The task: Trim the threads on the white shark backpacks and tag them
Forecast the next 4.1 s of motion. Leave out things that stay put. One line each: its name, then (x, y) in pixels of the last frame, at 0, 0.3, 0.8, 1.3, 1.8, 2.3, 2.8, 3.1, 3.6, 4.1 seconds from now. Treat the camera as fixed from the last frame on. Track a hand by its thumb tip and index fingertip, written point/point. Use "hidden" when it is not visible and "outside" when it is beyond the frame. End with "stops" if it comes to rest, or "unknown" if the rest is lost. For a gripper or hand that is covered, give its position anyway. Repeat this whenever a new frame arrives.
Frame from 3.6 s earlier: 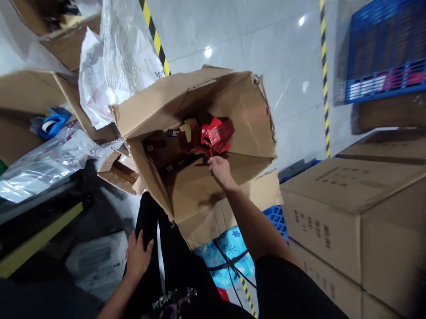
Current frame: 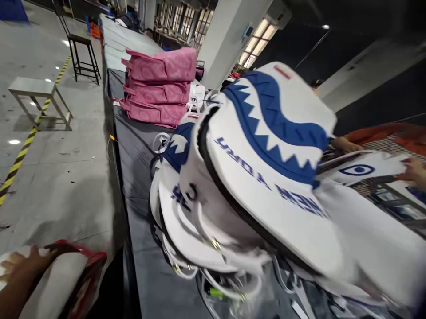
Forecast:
red hang tag with string: hidden hidden hidden hidden hidden hidden hidden outside (107, 244) (127, 242)

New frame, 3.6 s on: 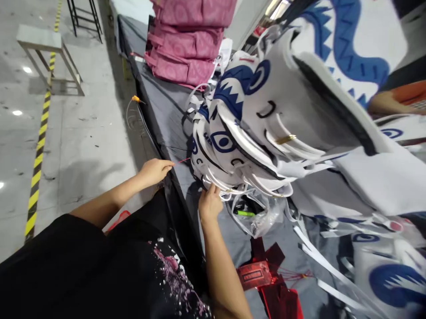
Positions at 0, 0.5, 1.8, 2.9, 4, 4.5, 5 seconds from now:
red hang tag with string: (166, 175) (176, 179) hidden (202, 190) hidden hidden hidden
left hand: (170, 167)/(175, 166) (196, 162)/(197, 164) (181, 184)/(188, 183) (215, 171)/(219, 171) (197, 175)/(199, 177) (206, 180)/(209, 184) (211, 187)/(217, 191)
right hand: (205, 189)/(210, 184) (208, 189)/(214, 188) (238, 189)/(222, 190) (218, 190)/(213, 191) (218, 194)/(219, 189) unknown

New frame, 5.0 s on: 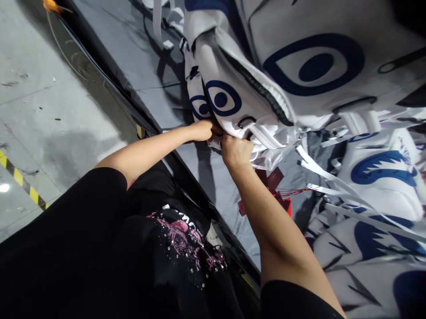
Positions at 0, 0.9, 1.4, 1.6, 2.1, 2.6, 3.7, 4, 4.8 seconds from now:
red hang tag with string: hidden (200, 147) (191, 156) (182, 160) (181, 159) (179, 161) (182, 161) (181, 163) (179, 165)
left hand: (209, 134)/(217, 137) (201, 136)/(203, 126) (203, 129)/(203, 130) (199, 135)/(202, 137) (204, 144)/(205, 145) (205, 143)/(204, 145) (204, 140)/(202, 141) stops
right hand: (225, 141)/(227, 141) (217, 140)/(214, 142) (218, 142)/(212, 143) (214, 145)/(210, 142) (210, 147)/(209, 149) (209, 142)/(211, 146) (211, 135)/(209, 142) (213, 135)/(209, 143) (211, 137)/(207, 142)

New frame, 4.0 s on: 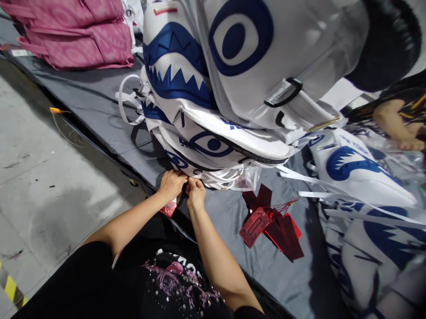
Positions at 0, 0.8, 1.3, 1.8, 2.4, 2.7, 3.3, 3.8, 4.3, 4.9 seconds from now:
red hang tag with string: (170, 207) (168, 210) (173, 215) (174, 214) (175, 213) (171, 210) (158, 195) (164, 202) (169, 209) (164, 203)

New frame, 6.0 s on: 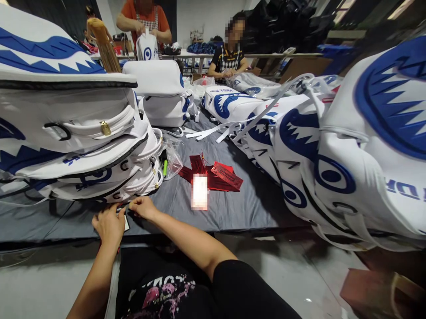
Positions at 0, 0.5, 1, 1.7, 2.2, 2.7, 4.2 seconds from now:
bunch of red hang tags: (210, 179) (212, 182) (209, 189) (206, 185) stops
red hang tag with string: hidden hidden (190, 196) (103, 250) (95, 243) (99, 261) (123, 252)
left hand: (121, 210)/(118, 207) (194, 173)/(197, 168) (193, 179)/(189, 179) (93, 232)/(104, 223) (115, 210)/(123, 206) (113, 220)/(114, 208) (127, 208)/(129, 210)
right hand: (130, 203)/(134, 206) (199, 165)/(198, 165) (199, 163)/(198, 167) (124, 207)/(117, 198) (130, 199)/(126, 197) (134, 199)/(139, 201) (123, 204)/(127, 204)

